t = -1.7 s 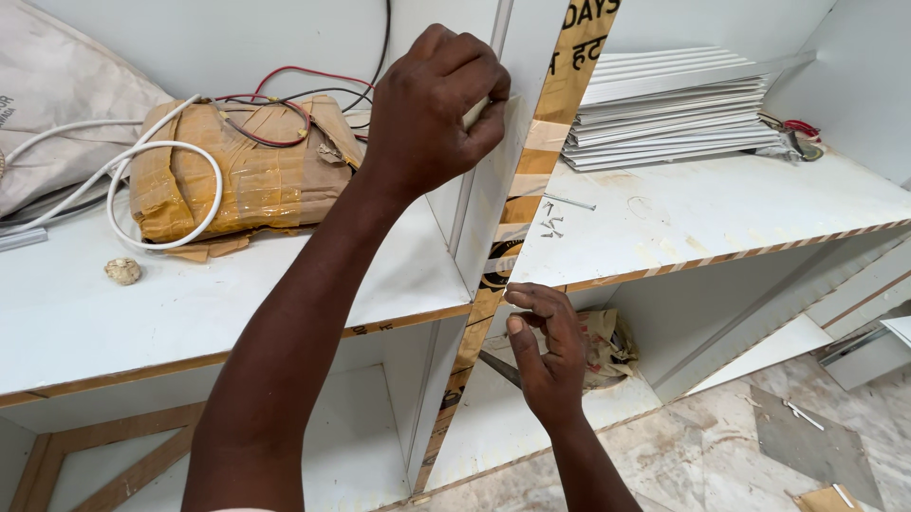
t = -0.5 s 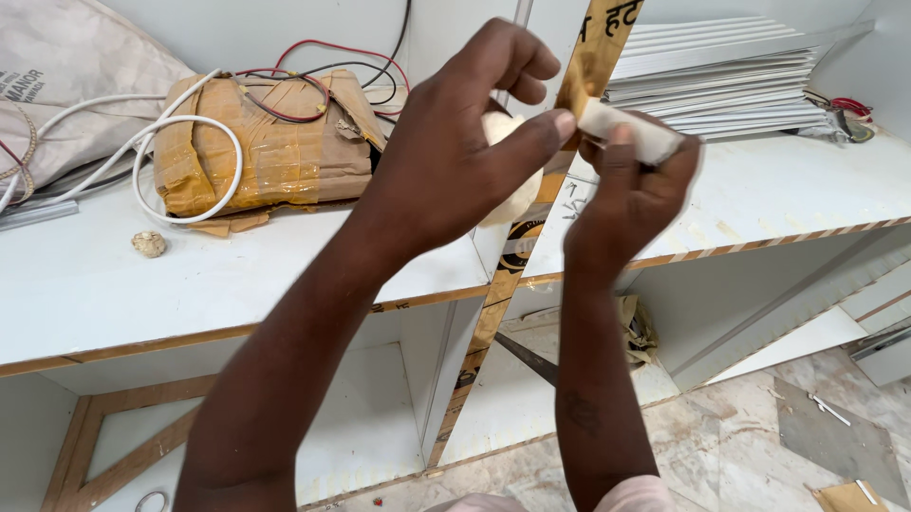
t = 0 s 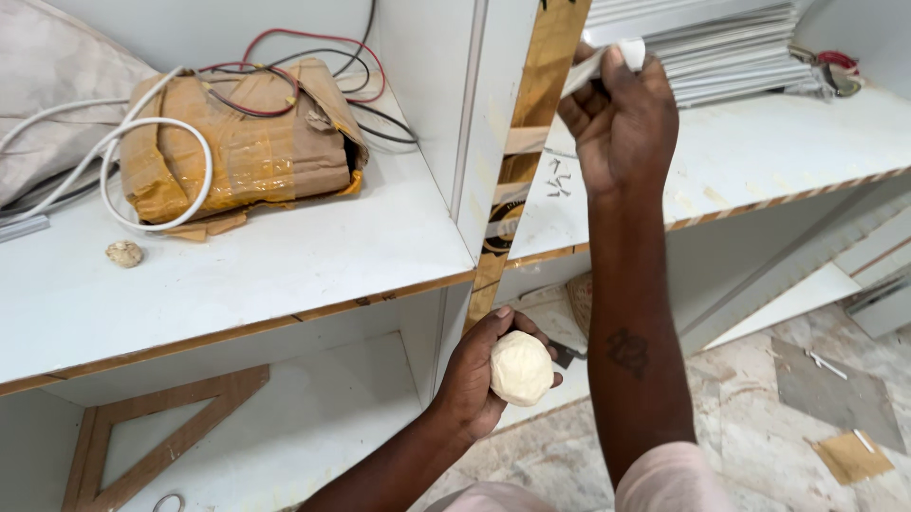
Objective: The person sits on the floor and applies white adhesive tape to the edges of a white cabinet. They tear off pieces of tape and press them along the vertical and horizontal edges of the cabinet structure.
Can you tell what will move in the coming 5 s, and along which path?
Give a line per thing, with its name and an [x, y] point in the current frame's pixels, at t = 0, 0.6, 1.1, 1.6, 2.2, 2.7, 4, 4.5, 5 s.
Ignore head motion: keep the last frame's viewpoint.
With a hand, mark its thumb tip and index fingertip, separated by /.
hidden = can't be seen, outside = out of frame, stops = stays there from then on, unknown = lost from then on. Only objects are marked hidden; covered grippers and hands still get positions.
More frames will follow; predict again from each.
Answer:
ball of white masking tape: [521, 368] [539, 306] [596, 298] [598, 290] [578, 303] [549, 307] [465, 129] [464, 127] [473, 117]
strip of white masking tape: [604, 60] [608, 88] [673, 231] [624, 321] hidden hidden hidden hidden hidden
left hand: [505, 309]/[526, 332] [544, 336]/[527, 260] [604, 328]/[581, 240] [596, 304]/[601, 255] [582, 292]/[580, 258] [553, 295]/[546, 245] [498, 135]/[494, 107] [494, 119]/[491, 98] [492, 115]/[487, 103]
right hand: [618, 54]/[612, 52] [630, 92]/[610, 97] [691, 222]/[684, 220] [613, 331]/[616, 294] [614, 365]/[602, 297] [529, 333]/[563, 267] [504, 275]/[517, 236] [493, 265]/[507, 220] [491, 261]/[508, 216]

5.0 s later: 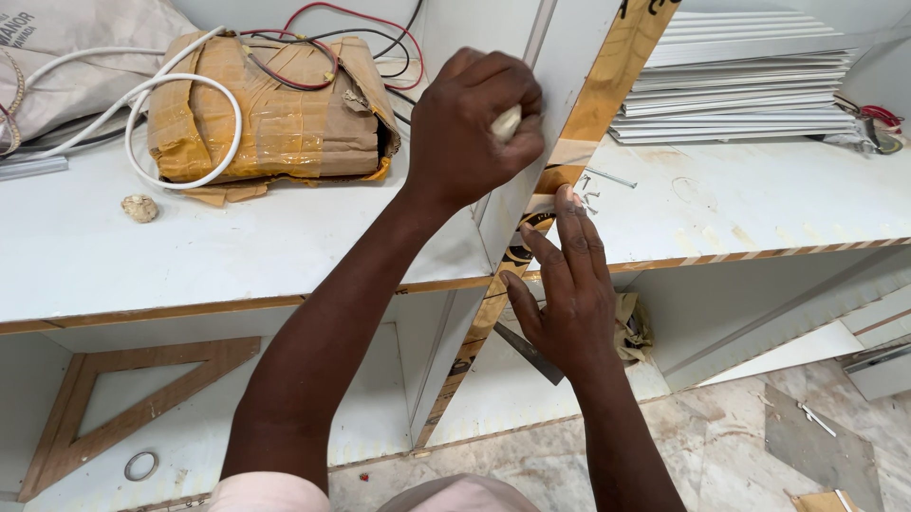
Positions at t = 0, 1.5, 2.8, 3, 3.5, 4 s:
ball of white masking tape: [505, 122] [555, 262] [525, 306] [539, 313] [576, 314] [627, 326]
strip of white masking tape: [572, 151] [595, 170] [581, 245] [589, 280] [618, 345] [656, 345]
left hand: [525, 123]/[523, 110] [601, 270]/[589, 205] [508, 245]/[534, 208] [527, 255]/[552, 215] [542, 251]/[575, 259] [570, 249]/[621, 256]
right hand: [502, 272]/[526, 228] [578, 175]/[607, 172] [601, 243]/[597, 237] [593, 273]/[589, 263] [598, 332]/[606, 305] [612, 360]/[657, 302]

